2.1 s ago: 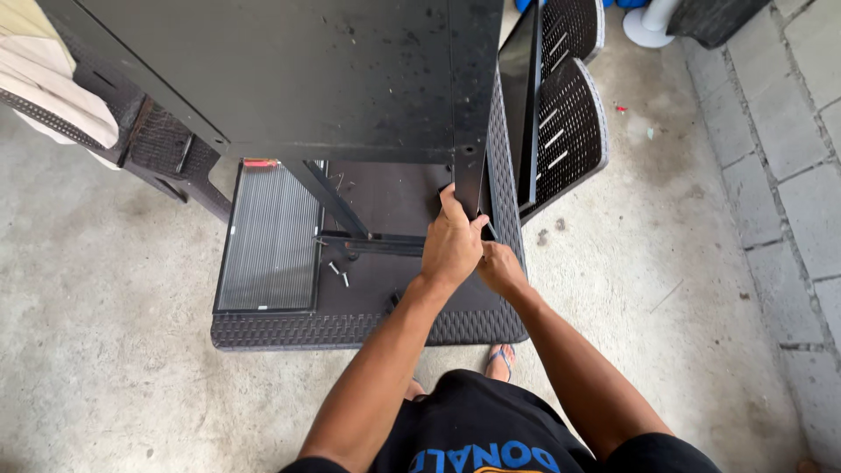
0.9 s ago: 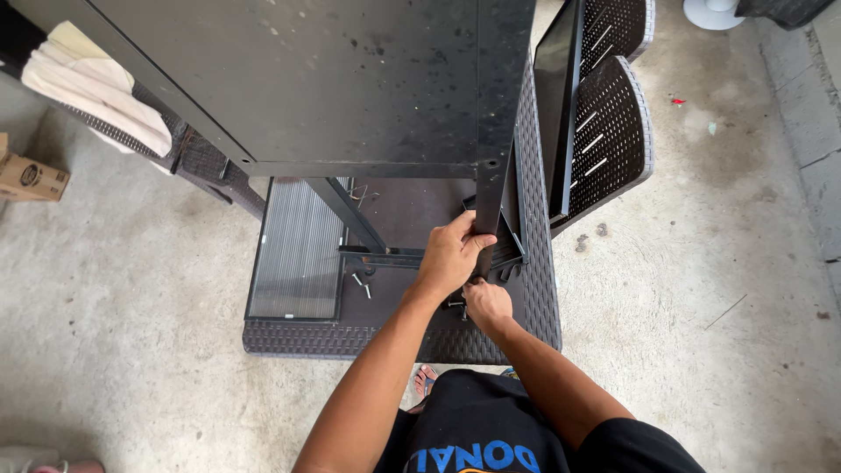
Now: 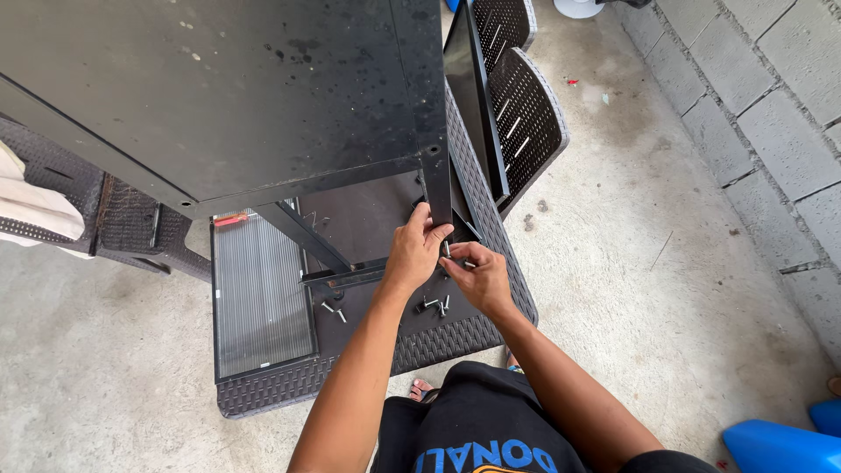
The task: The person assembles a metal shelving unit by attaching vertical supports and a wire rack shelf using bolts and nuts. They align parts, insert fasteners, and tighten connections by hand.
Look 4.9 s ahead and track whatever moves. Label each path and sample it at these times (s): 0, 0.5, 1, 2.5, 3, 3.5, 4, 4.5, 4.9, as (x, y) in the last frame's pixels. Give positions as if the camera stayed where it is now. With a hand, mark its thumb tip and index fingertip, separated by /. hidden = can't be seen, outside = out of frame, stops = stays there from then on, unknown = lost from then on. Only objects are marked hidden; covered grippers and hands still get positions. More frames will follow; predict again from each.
black ribbed plastic tray: (461, 229) (461, 229) (461, 229) (456, 214) (456, 216) (464, 211) stops
long thin metal brace bar: hidden hidden (442, 91) (442, 91) (442, 91) (442, 91) (421, 63) (420, 43) (423, 14)
left hand: (448, 222)/(437, 218) (450, 223)/(435, 220) (450, 222)/(436, 218) (457, 234)/(447, 220) (460, 231)/(449, 223) (457, 230)/(446, 220) (449, 217)/(442, 212) (446, 203)/(435, 188) (444, 194)/(433, 170)
right hand: (444, 260)/(453, 256) (447, 253)/(457, 247) (445, 250)/(453, 248) (475, 214)/(475, 215) (469, 234)/(479, 232) (474, 232)/(485, 226) (427, 187)/(435, 180) (421, 183)/(423, 185) (419, 155)/(415, 154)

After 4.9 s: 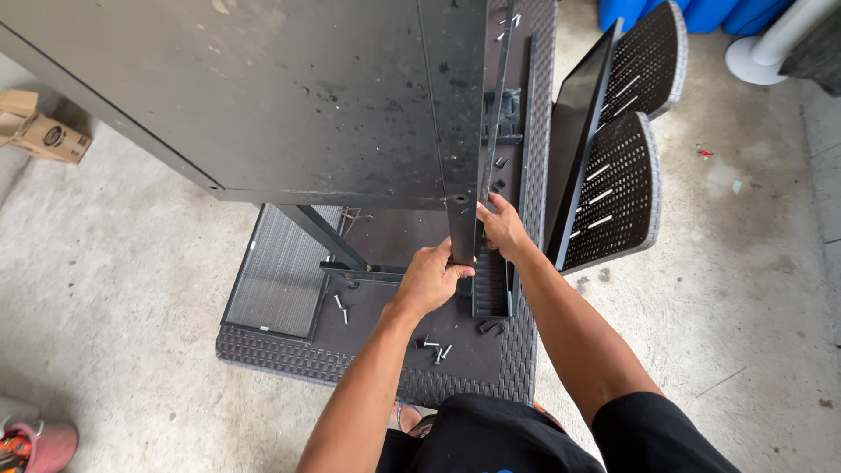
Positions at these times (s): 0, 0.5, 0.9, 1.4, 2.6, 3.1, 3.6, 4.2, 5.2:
long thin metal brace bar: (499, 102) (505, 72) hidden hidden hidden hidden (384, 206) (363, 206) (333, 185)
left hand: (472, 265)/(471, 236) (475, 251)/(479, 216) (480, 247)/(482, 211) (480, 247)/(483, 212) (479, 240)/(486, 207) (477, 239)/(478, 216) (473, 241)/(476, 220) (469, 238)/(472, 224) (454, 237)/(470, 213)
right hand: (475, 201)/(473, 196) (473, 179)/(468, 159) (477, 188)/(469, 184) (476, 202)/(471, 196) (486, 207)/(476, 215) (496, 242)/(494, 237) (472, 243)/(466, 250) stops

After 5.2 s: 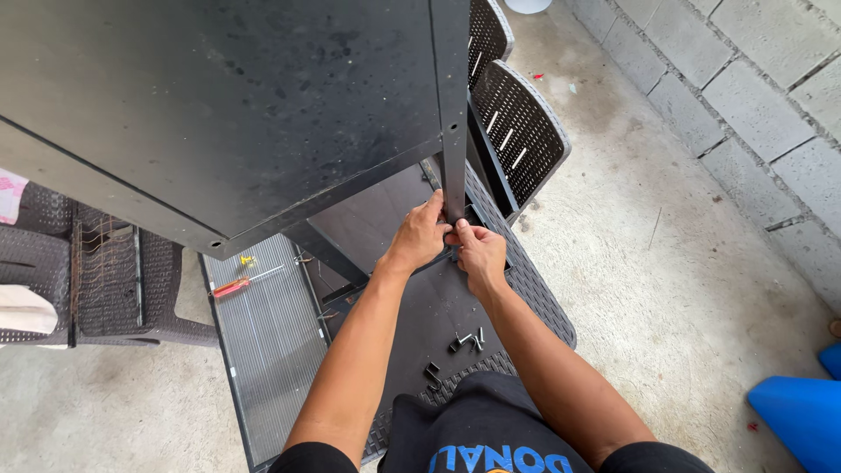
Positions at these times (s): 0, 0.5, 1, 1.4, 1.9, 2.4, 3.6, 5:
left hand: (447, 224)/(448, 196) (446, 224)/(448, 202) (445, 224)/(449, 202) (447, 224)/(450, 200) (446, 222)/(450, 196) (447, 223)/(450, 199) (446, 201)/(444, 196) (446, 204)/(449, 207)

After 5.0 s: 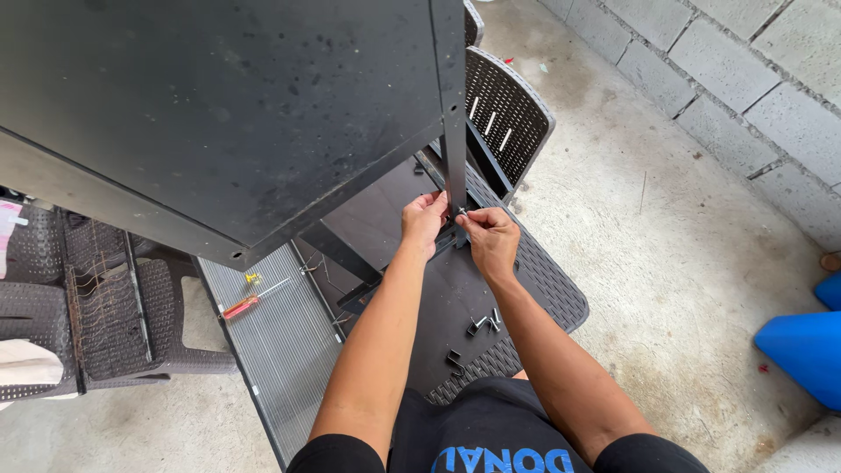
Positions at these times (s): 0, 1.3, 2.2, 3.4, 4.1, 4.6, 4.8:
silver hex key: (469, 213) (449, 226) (475, 209) hidden (462, 215) stops
right hand: (461, 216)/(468, 217) (462, 208)/(463, 213) (470, 201)/(472, 205) (453, 203)/(459, 205) (473, 211)/(469, 218) (453, 219)/(461, 214) (442, 226)/(462, 203)

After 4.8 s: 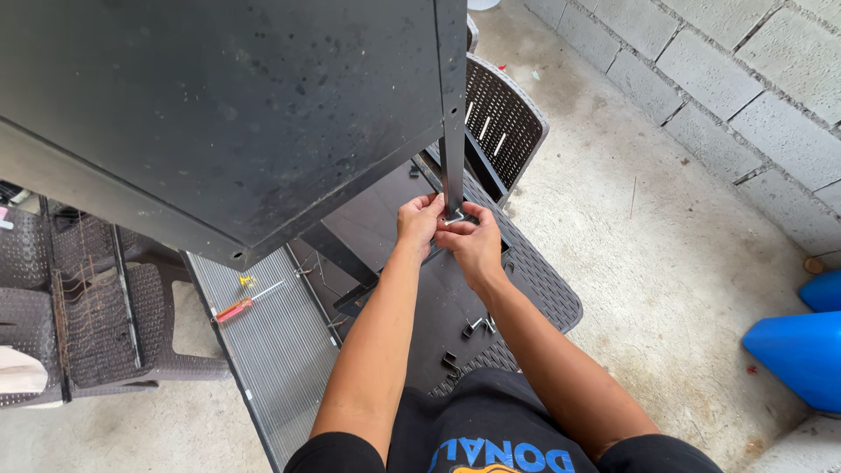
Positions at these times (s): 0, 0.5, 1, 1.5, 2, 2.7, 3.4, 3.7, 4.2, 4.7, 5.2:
right hand: (439, 230)/(459, 207) (470, 197)/(471, 201) (467, 218)/(466, 215) (462, 218)/(466, 222) (458, 218)/(464, 223) (452, 214)/(453, 225) (453, 214)/(461, 214) (469, 202)/(463, 215) (454, 221)/(453, 223) (454, 218)/(455, 213) (456, 207)/(456, 215)

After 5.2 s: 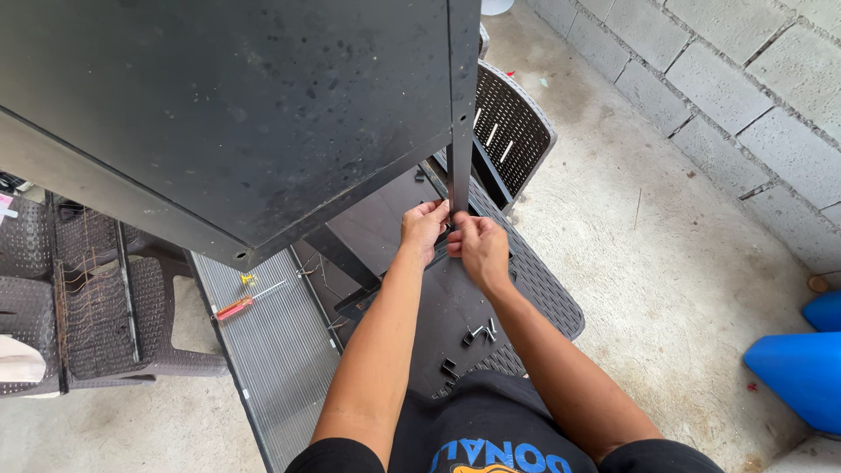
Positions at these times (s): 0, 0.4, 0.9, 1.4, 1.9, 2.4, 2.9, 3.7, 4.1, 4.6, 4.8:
silver hex key: (462, 224) (465, 222) (467, 222) (463, 222) (454, 230) (453, 227) (463, 223) (478, 219) (483, 214) (468, 222) (466, 221)
right hand: (460, 213)/(459, 222) (477, 212)/(465, 225) (463, 225)/(474, 214) (460, 221)/(464, 235) (466, 214)/(455, 227) (447, 234)/(464, 222) (462, 214)/(470, 230) (471, 211)/(466, 222) (467, 215)/(480, 207) (466, 226)/(474, 205) (465, 224)/(478, 215)

